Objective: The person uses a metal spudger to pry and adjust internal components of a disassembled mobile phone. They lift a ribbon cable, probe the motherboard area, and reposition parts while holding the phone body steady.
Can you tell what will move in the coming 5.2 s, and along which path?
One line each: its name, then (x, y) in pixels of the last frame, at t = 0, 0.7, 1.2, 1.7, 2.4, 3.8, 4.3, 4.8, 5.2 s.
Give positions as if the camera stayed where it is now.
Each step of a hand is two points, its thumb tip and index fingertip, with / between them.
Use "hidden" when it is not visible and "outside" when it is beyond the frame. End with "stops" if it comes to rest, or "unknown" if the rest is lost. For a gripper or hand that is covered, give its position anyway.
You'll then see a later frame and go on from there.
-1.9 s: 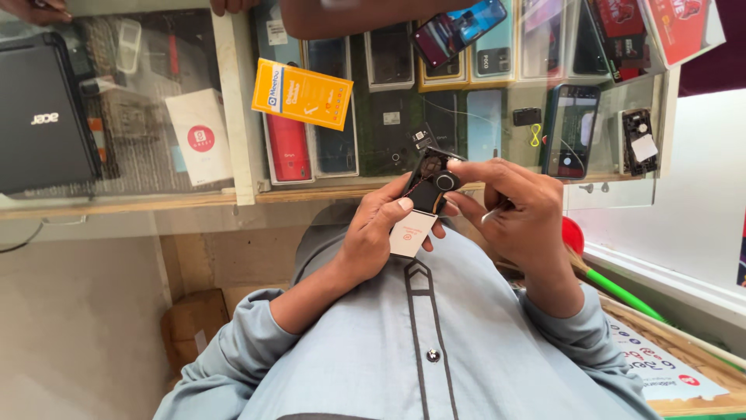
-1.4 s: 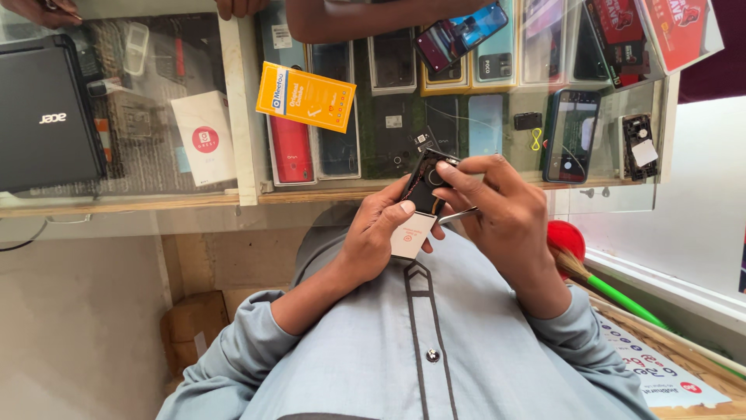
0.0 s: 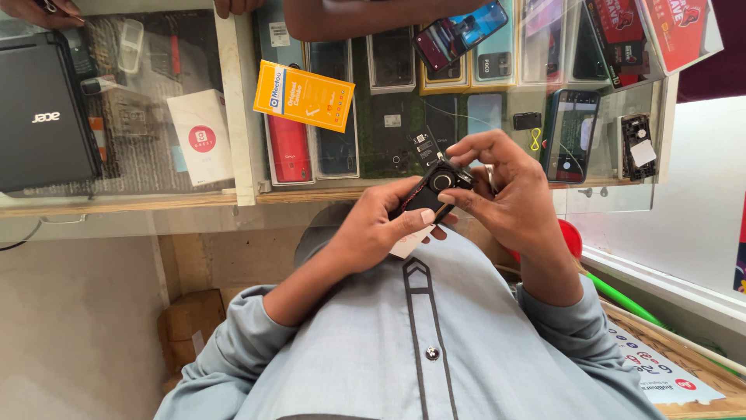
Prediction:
opened black phone with white battery: (427, 209) (425, 208) (423, 206) (416, 202) (408, 203) (409, 210) (408, 217) (409, 222) (413, 222)
metal tweezers (spudger): (492, 178) (552, 143) (515, 164) (505, 161) (493, 179) (494, 205) (504, 202) (494, 222) (491, 227)
left hand: (434, 212)/(448, 198) (437, 187)/(448, 197) (436, 185)/(447, 188) (430, 187)/(435, 182) (423, 189)/(430, 176) (419, 191)/(432, 182) (415, 194)/(436, 185) (411, 194)/(438, 186) (414, 197)/(440, 191)
right hand: (444, 192)/(457, 155) (591, 137)/(536, 139) (492, 165)/(492, 157) (469, 160)/(472, 154) (465, 172)/(468, 165) (462, 192)/(462, 187) (472, 193)/(472, 193) (473, 204)/(464, 203) (449, 222)/(462, 211)

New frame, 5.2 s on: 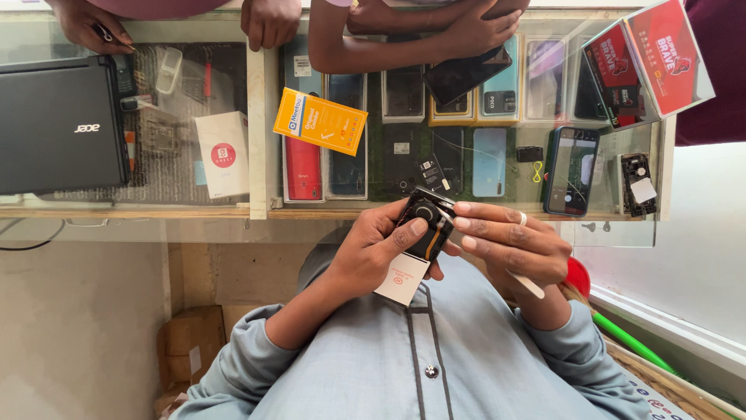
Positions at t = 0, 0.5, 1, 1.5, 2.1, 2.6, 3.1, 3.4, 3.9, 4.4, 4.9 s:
metal tweezers (spudger): (492, 253) (501, 253) (489, 251) (493, 244) (495, 242) (491, 236) (484, 236) (483, 235) (486, 234) (484, 235) (552, 231)
right hand: (452, 247)/(465, 237) (473, 241)/(477, 239) (462, 232)/(475, 235) (465, 230)/(480, 229) (468, 231)/(483, 230) (465, 231)/(479, 225) (461, 229)/(472, 227) (462, 224)/(470, 223) (462, 226)/(468, 222) (464, 230)/(470, 223) (566, 224)/(541, 208)

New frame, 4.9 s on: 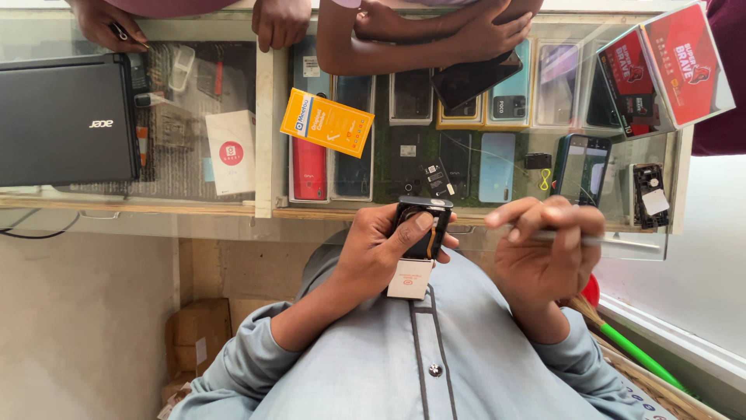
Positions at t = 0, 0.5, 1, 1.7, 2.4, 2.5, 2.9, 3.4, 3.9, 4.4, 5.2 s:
opened black phone with white battery: (417, 247) (417, 249) (418, 251) (422, 256) (428, 228) (425, 229) (422, 230) (414, 231) (419, 228) (422, 226) (416, 230)
metal tweezers (spudger): (559, 238) (475, 209) (473, 204) (474, 204) (479, 182) (478, 184) (472, 185) (470, 192) (469, 188) (470, 185) (463, 181)
left hand: (426, 219)/(448, 217) (421, 221)/(442, 219) (419, 219)/(442, 222) (420, 221)/(445, 223) (403, 227)/(429, 213) (404, 226)/(429, 214) (401, 223)/(424, 223) (400, 218)/(416, 230) (404, 219)/(418, 228) (408, 221)/(424, 218) (407, 220)/(417, 227)
right hand: (574, 231)/(549, 215) (442, 220)/(438, 207) (440, 215)/(443, 209) (443, 222)/(444, 214) (459, 190)/(458, 179) (457, 191)/(458, 181) (449, 193)/(450, 186) (442, 203)/(447, 197) (444, 202)/(442, 186) (441, 197)/(441, 183) (427, 200)/(434, 172)

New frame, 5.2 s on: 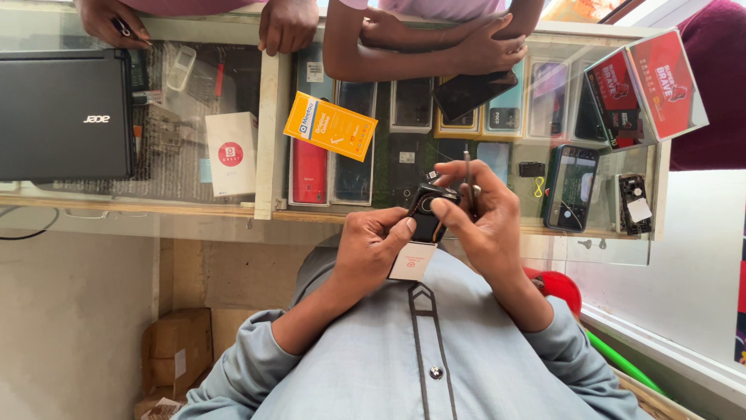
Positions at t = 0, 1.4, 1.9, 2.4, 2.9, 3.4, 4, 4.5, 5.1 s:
opened black phone with white battery: (422, 231) (422, 233) (415, 232) (410, 235) (408, 236) stops
metal tweezers (spudger): (470, 184) (452, 169) (525, 183) (474, 191) (467, 189) (531, 229) (496, 203) (489, 203) (482, 206)
left hand: (413, 221)/(422, 229) (403, 223)/(422, 223) (390, 222)/(413, 216) (388, 230)/(409, 217) (389, 229)/(409, 222) (382, 227)/(403, 222) (388, 223)/(401, 223) (391, 215)/(400, 221) (391, 215)/(397, 223)
right hand: (436, 202)/(441, 175) (423, 191)/(423, 178) (488, 176)/(485, 173) (439, 201)/(438, 177) (435, 200)/(434, 180) (604, 186)/(522, 220) (458, 214)/(453, 206) (441, 205)/(446, 200) (436, 203)/(441, 202)

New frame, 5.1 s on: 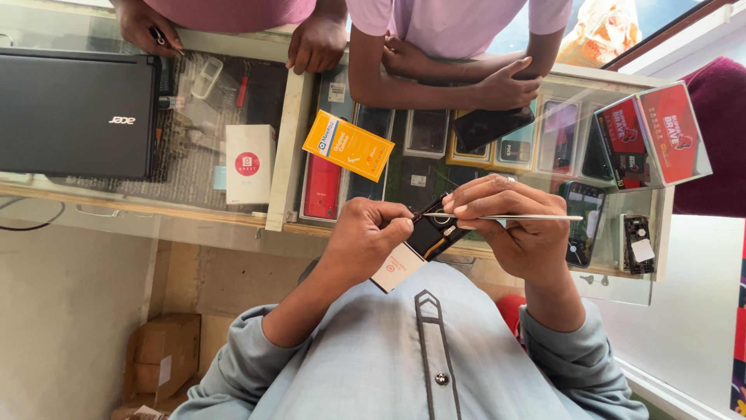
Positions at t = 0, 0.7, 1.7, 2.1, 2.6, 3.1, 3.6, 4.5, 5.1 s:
metal tweezers (spudger): (501, 217) (496, 216) (493, 221) (492, 225) (496, 227) (470, 194) (448, 165) (430, 181) (431, 177)
left hand: (407, 223)/(412, 232) (407, 223)/(408, 233) (408, 218)/(407, 230) (407, 219)/(407, 231) (409, 218)/(406, 234) (416, 214)/(423, 224) (415, 218)/(431, 223) (414, 236)/(417, 244) (414, 230)/(414, 233)
right hand: (457, 212)/(463, 210) (452, 215)/(459, 212) (451, 217)/(457, 219) (453, 216)/(457, 218) (455, 216)/(461, 218) (523, 177)/(507, 166) (433, 198)/(435, 193) (428, 214)/(436, 204) (426, 206)/(426, 197)

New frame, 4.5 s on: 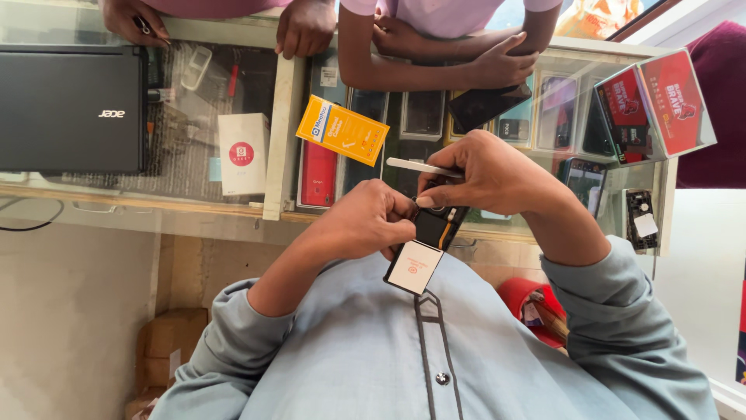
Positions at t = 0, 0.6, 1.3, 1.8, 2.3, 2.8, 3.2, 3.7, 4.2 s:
opened black phone with white battery: (427, 239) (426, 231) (428, 226) (388, 216) (389, 207) (401, 203) (436, 190) (441, 210) (438, 220)
metal tweezers (spudger): (425, 169) (427, 164) (450, 165) (478, 169) (496, 171) (500, 181) stops
small black rectangular piece: (545, 181) (545, 181) (545, 181) (545, 181) (545, 181) (545, 181) (545, 181) (544, 188) (556, 149)
left hand: (411, 226)/(415, 234) (411, 221)/(411, 223) (410, 205)/(412, 213) (376, 182)/(380, 195) (377, 173)/(380, 187) (396, 164)/(403, 174) (437, 153)/(438, 164) (443, 172)/(449, 176) (432, 185)/(438, 187)
right hand: (424, 203)/(433, 193) (422, 195)/(423, 186) (426, 192)/(428, 191) (496, 152)/(475, 148) (496, 180)/(506, 167) (494, 256)/(489, 248) (520, 341)/(525, 337) (543, 197)/(558, 175) (559, 151)/(558, 149)

